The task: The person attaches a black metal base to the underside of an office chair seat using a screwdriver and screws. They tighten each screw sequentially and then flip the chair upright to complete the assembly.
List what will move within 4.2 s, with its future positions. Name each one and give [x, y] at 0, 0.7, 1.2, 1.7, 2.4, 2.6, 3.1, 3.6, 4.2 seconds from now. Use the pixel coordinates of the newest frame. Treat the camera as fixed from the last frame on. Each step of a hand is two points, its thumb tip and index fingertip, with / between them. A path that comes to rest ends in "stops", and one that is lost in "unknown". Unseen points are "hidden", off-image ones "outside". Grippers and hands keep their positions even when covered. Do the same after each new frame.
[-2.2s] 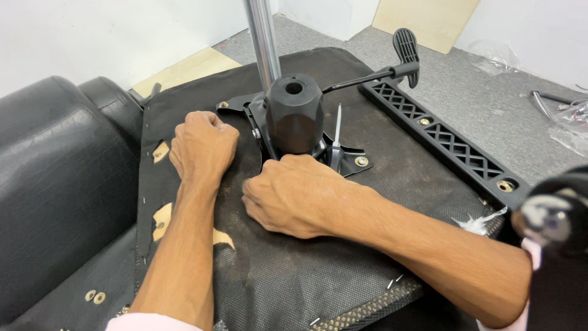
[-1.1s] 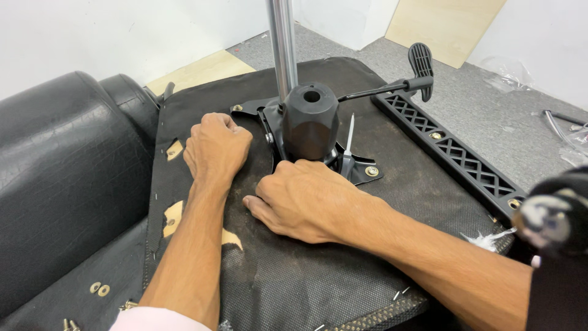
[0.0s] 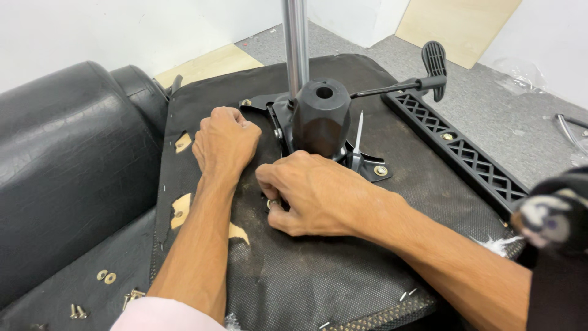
right hand: [278, 210]/[284, 198] [273, 201]/[276, 193] [277, 204]/[283, 198] [272, 206]/[286, 199] [277, 205]/[277, 194] [271, 204]/[284, 198] [267, 212]/[288, 202] [266, 211]/[269, 194] [274, 208]/[274, 206]

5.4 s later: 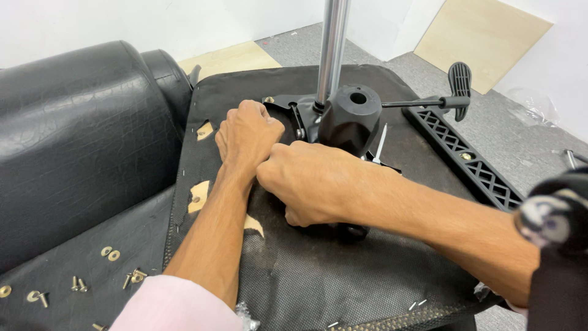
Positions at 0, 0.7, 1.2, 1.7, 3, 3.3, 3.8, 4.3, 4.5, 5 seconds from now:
black-handled screwdriver: [377, 159] [377, 159] [377, 159] [377, 159] [305, 86] [299, 105] [298, 108] [300, 108] [301, 106] [289, 100]
right hand: [299, 207]/[299, 191] [292, 208]/[297, 189] [284, 208]/[305, 197] [284, 198]/[311, 197] [327, 9]/[306, 30] [320, 26]/[294, 54] [315, 36]/[282, 47] [311, 40]/[289, 58] [311, 39]/[283, 55] [250, 58]/[289, 49]

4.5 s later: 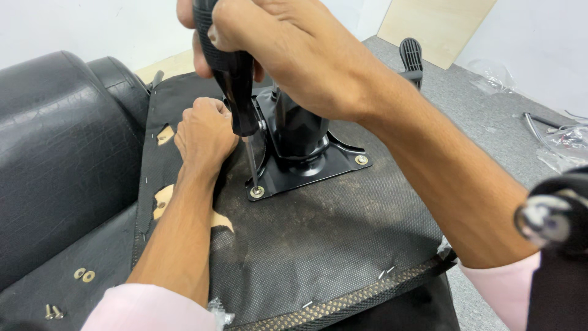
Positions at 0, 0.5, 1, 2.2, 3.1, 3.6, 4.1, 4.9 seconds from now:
black-handled screwdriver: [240, 96] [233, 92] [219, 90] [225, 103] [237, 95] [235, 97] [212, 96] [228, 98]
left hand: [229, 113]/[227, 121] [230, 111]/[226, 124] [235, 112]/[222, 120] [239, 121]/[216, 124] [233, 123]/[229, 131] stops
right hand: [229, 24]/[207, 45] [175, 52]/[222, 39] [180, 40]/[154, 2] [145, 40]/[165, 16] [162, 30]/[190, 28] [180, 34]/[224, 22] [140, 28]/outside outside/[158, 17]

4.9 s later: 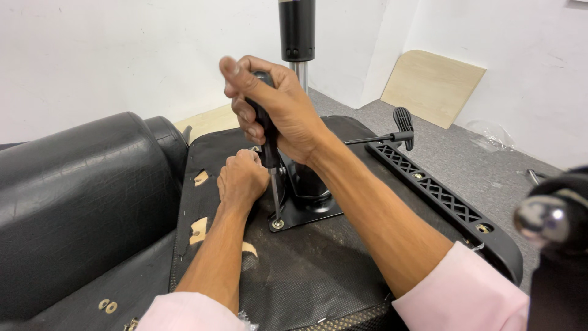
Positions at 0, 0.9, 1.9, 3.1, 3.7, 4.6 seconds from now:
black-handled screwdriver: [269, 147] [403, 130] [405, 130] [400, 135] [380, 129] [387, 131]
right hand: [231, 74]/[234, 98] [403, 64]/[414, 87] [403, 62]/[415, 87] [414, 66]/[409, 92] [377, 65]/[371, 70] [370, 85]/[400, 63]

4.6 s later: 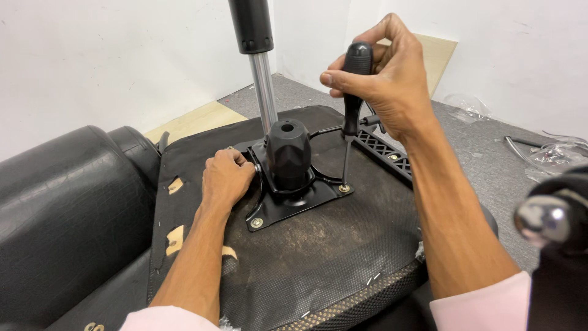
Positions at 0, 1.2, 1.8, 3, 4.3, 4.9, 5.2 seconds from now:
black-handled screwdriver: [352, 114] [353, 115] [350, 113] [331, 118] [378, 173] stops
right hand: [329, 69]/[356, 43] [320, 54]/[338, 73] [354, 27]/[338, 73] [301, 66]/[320, 53] [346, 184]/[354, 183] [344, 190]/[356, 183] [347, 190]/[358, 185]

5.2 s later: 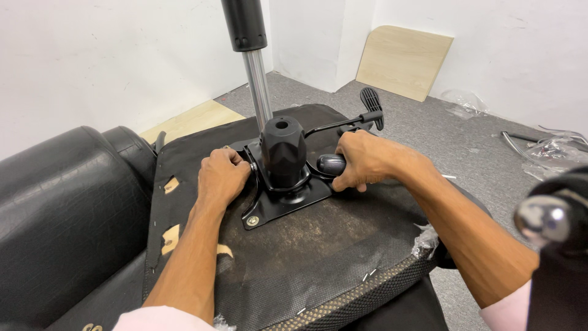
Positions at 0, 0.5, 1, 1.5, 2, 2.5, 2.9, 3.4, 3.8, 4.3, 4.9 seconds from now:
black-handled screwdriver: [372, 170] [372, 155] [363, 117] [333, 76] [331, 77] [338, 79] [343, 94] [341, 113] [350, 132] [351, 133] [356, 133]
left hand: [241, 165]/[240, 169] [243, 166]/[241, 169] [242, 150]/[241, 154] [269, 135]/[282, 132] [311, 152]/[288, 132] [312, 149]/[292, 137] [311, 145]/[292, 140] [236, 126]/[243, 143] [245, 130]/[245, 139] [251, 137]/[252, 144] [254, 138]/[251, 144]
right hand: [343, 187]/[353, 181] [337, 170]/[348, 165] [318, 127]/[322, 120] [313, 21]/[330, 47] [320, 20]/[325, 48] [342, 13]/[339, 43] [348, 32]/[348, 54] [332, 55]/[328, 78] [308, 133]/[321, 131] [308, 139]/[324, 137] [316, 134]/[319, 131]

